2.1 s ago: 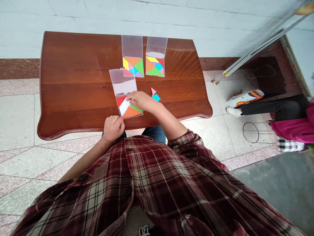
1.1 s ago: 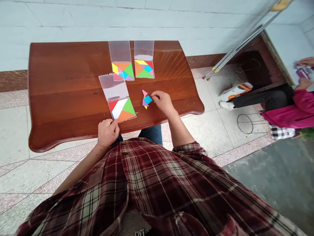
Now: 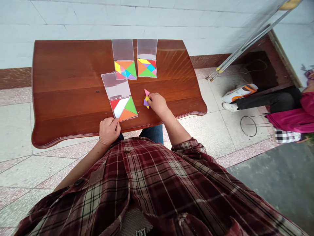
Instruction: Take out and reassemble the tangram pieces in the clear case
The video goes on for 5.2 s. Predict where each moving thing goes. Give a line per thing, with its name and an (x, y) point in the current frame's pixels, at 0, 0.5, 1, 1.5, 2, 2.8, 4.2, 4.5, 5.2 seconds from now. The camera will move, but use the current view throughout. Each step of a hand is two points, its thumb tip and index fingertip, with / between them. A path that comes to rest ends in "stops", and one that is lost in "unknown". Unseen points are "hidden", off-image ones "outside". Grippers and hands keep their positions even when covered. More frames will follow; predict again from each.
yellow parallelogram tangram piece: (147, 101) (146, 99) (145, 98) (148, 95) (151, 93) (141, 99) (137, 100) (137, 100) (127, 107)
right hand: (149, 101)/(148, 99) (145, 102)/(149, 97) (147, 101)/(149, 98) (149, 99)/(150, 95) (151, 96)/(152, 93) (141, 99)/(140, 99) (139, 98)/(140, 95) (139, 98)/(140, 94) (127, 105)/(130, 101)

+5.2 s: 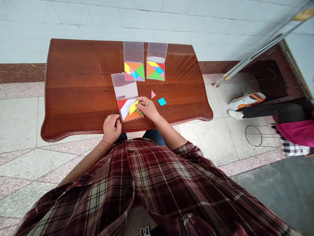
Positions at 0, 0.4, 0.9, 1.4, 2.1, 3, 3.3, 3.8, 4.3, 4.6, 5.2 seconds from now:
yellow parallelogram tangram piece: (134, 107) (134, 106) (135, 100) (131, 101) (130, 101) (130, 101) (129, 102) (131, 100) stops
blue square tangram piece: (162, 102) (162, 102) (162, 102) (162, 102) (162, 102) (162, 102) (162, 102) (162, 101) (161, 100) (158, 99) (126, 109)
right hand: (133, 105)/(137, 102) (134, 105)/(137, 101) (138, 98)/(140, 95) (137, 97)/(138, 97) (136, 102)/(130, 100) (135, 101)/(131, 100) (132, 103)/(128, 102) (151, 95)/(147, 94) (159, 103)/(162, 99) (159, 98)/(161, 99) (129, 105)/(128, 107)

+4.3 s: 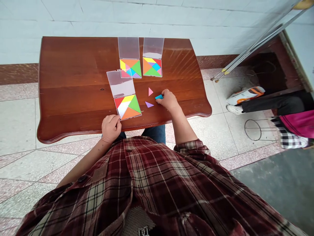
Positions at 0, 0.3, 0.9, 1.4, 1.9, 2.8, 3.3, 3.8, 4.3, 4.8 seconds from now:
blue square tangram piece: (159, 98) (155, 96) (123, 108) stops
pink triangle tangram piece: (150, 92) (150, 92) (150, 92) (150, 92) (150, 92) (150, 92) (150, 91) (144, 94) (137, 97) (133, 99)
right hand: (157, 101)/(160, 96) (157, 96)/(158, 97) (126, 104)/(126, 105) (125, 111)/(126, 104) (123, 111)/(125, 105) (154, 92)/(155, 91) (150, 95)/(151, 92) unknown

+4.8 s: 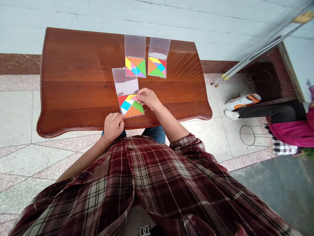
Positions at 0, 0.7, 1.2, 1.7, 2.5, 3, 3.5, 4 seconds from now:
pink triangle tangram piece: (137, 98) (136, 98) (134, 99) (132, 101) stops
right hand: (134, 97)/(139, 95) (133, 99)/(137, 97) (134, 99)/(136, 97) (134, 99)/(134, 100) (134, 102)/(132, 102) (153, 105)/(153, 102) (152, 108)/(152, 103) (152, 107)/(152, 104)

